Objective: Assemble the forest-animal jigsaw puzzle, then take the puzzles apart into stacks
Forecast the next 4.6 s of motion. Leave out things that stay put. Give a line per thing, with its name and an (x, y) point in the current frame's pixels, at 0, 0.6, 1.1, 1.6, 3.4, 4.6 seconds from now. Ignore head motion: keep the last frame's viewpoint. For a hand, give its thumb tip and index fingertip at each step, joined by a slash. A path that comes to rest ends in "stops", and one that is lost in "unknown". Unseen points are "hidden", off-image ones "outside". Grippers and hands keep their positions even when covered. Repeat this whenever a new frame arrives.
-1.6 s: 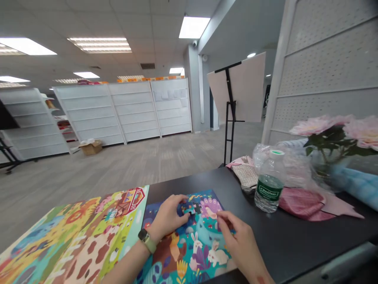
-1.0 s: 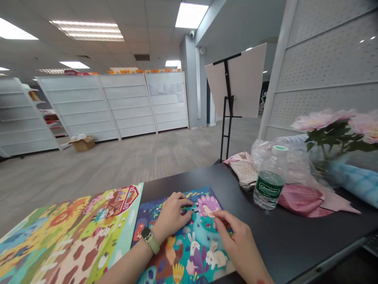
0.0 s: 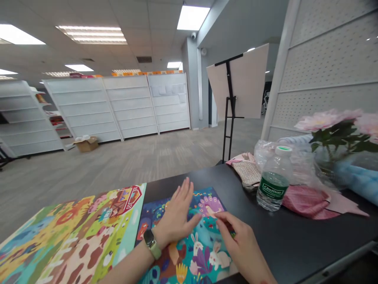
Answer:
dark blue forest-animal puzzle: (188, 240) (188, 240) (185, 233) (199, 229) hidden (210, 210)
farm puzzle with cow and barn: (99, 235) (99, 235) (99, 235) (104, 233) (139, 256) (114, 248)
left hand: (199, 213)/(195, 185) (203, 220)/(203, 202) outside/(133, 264) (122, 268)/(122, 241) (148, 274)/(142, 241) outside/(116, 248)
right hand: (218, 219)/(212, 217) (204, 240)/(199, 225) (210, 240)/(203, 222) (212, 243)/(206, 216) unknown

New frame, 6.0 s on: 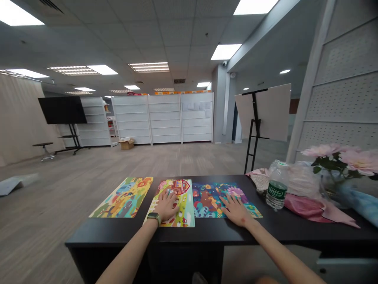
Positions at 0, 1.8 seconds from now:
yellow safari puzzle with lion: (124, 196) (132, 200)
left hand: (179, 208)/(179, 199) (137, 203)/(134, 197)
right hand: (222, 208)/(221, 198) (237, 201)/(238, 193)

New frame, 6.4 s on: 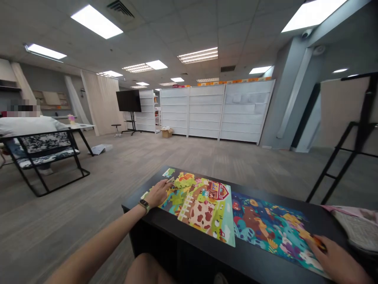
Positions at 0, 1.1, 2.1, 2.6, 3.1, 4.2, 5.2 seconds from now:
stack of safari puzzle pieces: hidden (169, 177) (165, 201) (168, 199) (170, 194) (168, 193) (164, 191)
left hand: (166, 191)/(173, 183) (173, 181)/(173, 174) (169, 201)/(170, 194) (169, 202)/(170, 196) (175, 199)/(175, 190) (169, 186)/(166, 183) (164, 188)/(160, 184)

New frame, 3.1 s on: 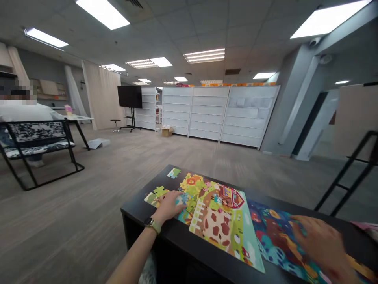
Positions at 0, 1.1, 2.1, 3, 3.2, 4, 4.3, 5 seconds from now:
farm puzzle with cow and barn: (223, 219) (223, 219) (223, 219) (223, 219) (223, 219) (223, 219) (223, 219) (242, 231)
stack of safari puzzle pieces: (179, 200) (176, 195) (168, 193) (167, 192) (161, 190) (138, 186) (161, 189) (170, 192)
left hand: (185, 206)/(184, 194) (178, 189)/(174, 186) (171, 191)/(166, 186) (169, 186)/(165, 185) unknown

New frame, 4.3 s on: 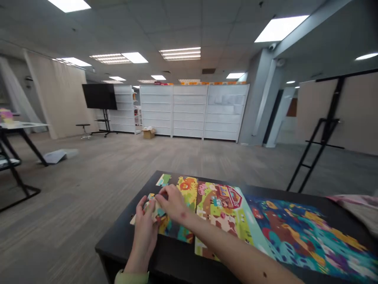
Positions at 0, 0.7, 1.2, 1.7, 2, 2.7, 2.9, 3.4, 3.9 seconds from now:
farm puzzle with cow and barn: (227, 219) (259, 235) (261, 233) (260, 230) stops
yellow safari puzzle with lion: (180, 207) (180, 207) (180, 207) (180, 207) (180, 207) (193, 208) (195, 206) (200, 203) (201, 212)
stack of safari puzzle pieces: (152, 208) (165, 210) (165, 214) (166, 217) (166, 220) (156, 217) (157, 223) stops
left hand: (153, 200)/(146, 195) (167, 201)/(156, 196) unknown
right hand: (163, 188)/(163, 192) (224, 212)/(224, 199) (230, 214)/(229, 201) (232, 211)/(230, 200) (226, 214)/(222, 208) (208, 236)/(201, 231) (209, 229)/(205, 230) (217, 220)/(214, 224) (214, 239)/(211, 237)

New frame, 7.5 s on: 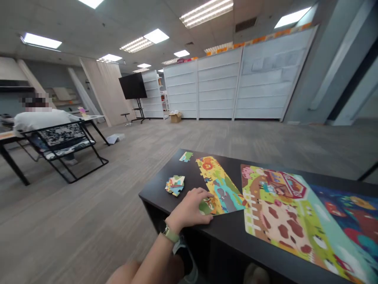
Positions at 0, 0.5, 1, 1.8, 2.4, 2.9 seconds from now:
yellow safari puzzle with lion: (219, 187) (217, 187) (216, 185) (209, 176) stops
left hand: (211, 220)/(215, 198) (210, 218)/(217, 197) (200, 211)/(213, 197) (208, 192)/(203, 179) (205, 187)/(193, 175) (217, 213)/(208, 178)

